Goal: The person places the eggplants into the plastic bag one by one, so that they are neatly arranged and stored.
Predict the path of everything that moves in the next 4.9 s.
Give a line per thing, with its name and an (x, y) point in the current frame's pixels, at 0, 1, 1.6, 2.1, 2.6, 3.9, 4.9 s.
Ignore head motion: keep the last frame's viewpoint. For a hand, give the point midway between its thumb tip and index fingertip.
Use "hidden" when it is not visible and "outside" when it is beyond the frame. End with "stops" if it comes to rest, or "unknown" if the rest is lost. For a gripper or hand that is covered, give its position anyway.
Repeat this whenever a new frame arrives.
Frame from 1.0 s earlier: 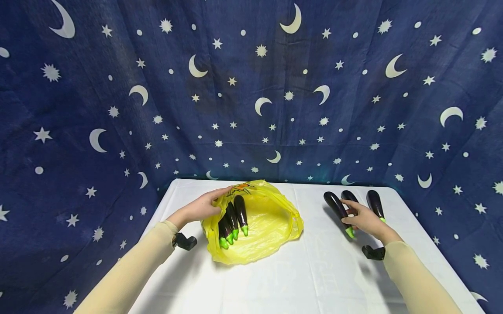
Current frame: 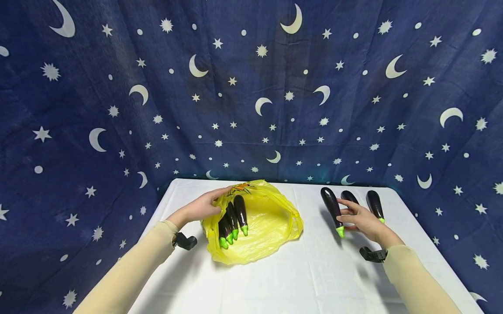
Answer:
purple eggplant with green stem: (332, 209) (324, 208) (316, 209) (302, 211) (286, 215) (257, 219) (248, 210)
right hand: (340, 210) (332, 209) (324, 211) (308, 213) (293, 216) (263, 218) (252, 210)

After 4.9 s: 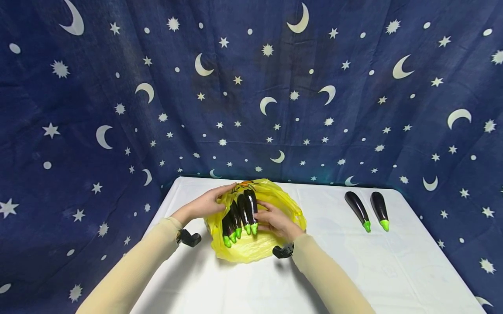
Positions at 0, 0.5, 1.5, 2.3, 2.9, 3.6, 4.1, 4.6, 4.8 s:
right hand: (256, 209) (257, 206) (256, 207) (256, 208) (258, 208) (266, 216) (297, 217) (345, 207) (354, 207)

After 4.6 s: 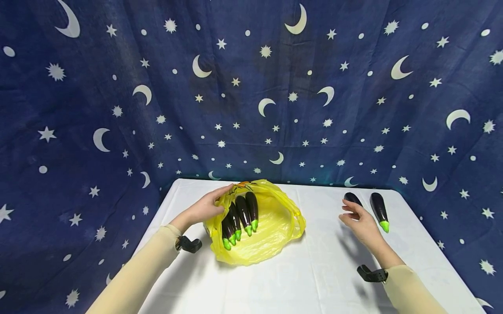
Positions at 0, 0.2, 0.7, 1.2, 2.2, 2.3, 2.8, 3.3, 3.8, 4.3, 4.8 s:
right hand: (344, 208) (353, 208) (368, 209) (367, 207) (366, 209) (366, 209) (365, 209) (364, 210) (364, 211) (360, 206) (354, 203)

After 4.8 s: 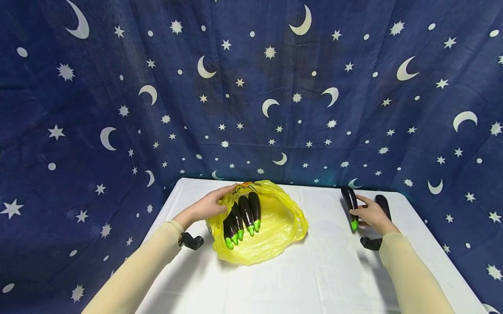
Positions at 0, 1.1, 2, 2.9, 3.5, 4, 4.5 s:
purple eggplant with green stem: (351, 206) (338, 203) (330, 200) (315, 201) (299, 207) (281, 216) (264, 221)
right hand: (358, 205) (344, 201) (337, 200) (322, 201) (306, 206) (288, 215) (269, 220)

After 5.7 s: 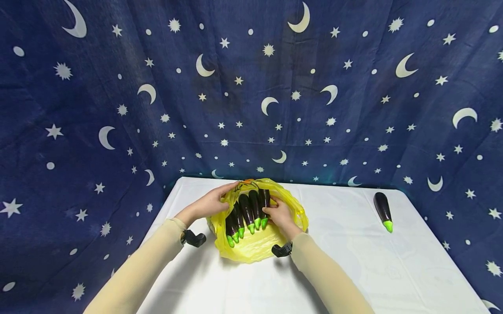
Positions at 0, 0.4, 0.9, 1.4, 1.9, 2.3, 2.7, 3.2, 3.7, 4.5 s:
right hand: (268, 203) (269, 203) (268, 204) (268, 205) (269, 208) (268, 211) (274, 214) (300, 206) (324, 200) (357, 202)

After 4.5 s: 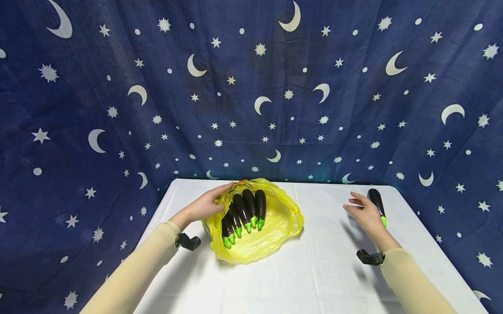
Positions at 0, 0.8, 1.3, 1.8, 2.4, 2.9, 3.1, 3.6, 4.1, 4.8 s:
purple eggplant with green stem: (377, 204) (377, 204) (377, 204) (377, 204) (376, 205) (376, 205) (373, 205) (362, 212) stops
right hand: (351, 199) (381, 198) (390, 201) (390, 204) (388, 205) (388, 210) (386, 210) (375, 215) (371, 212) (368, 214)

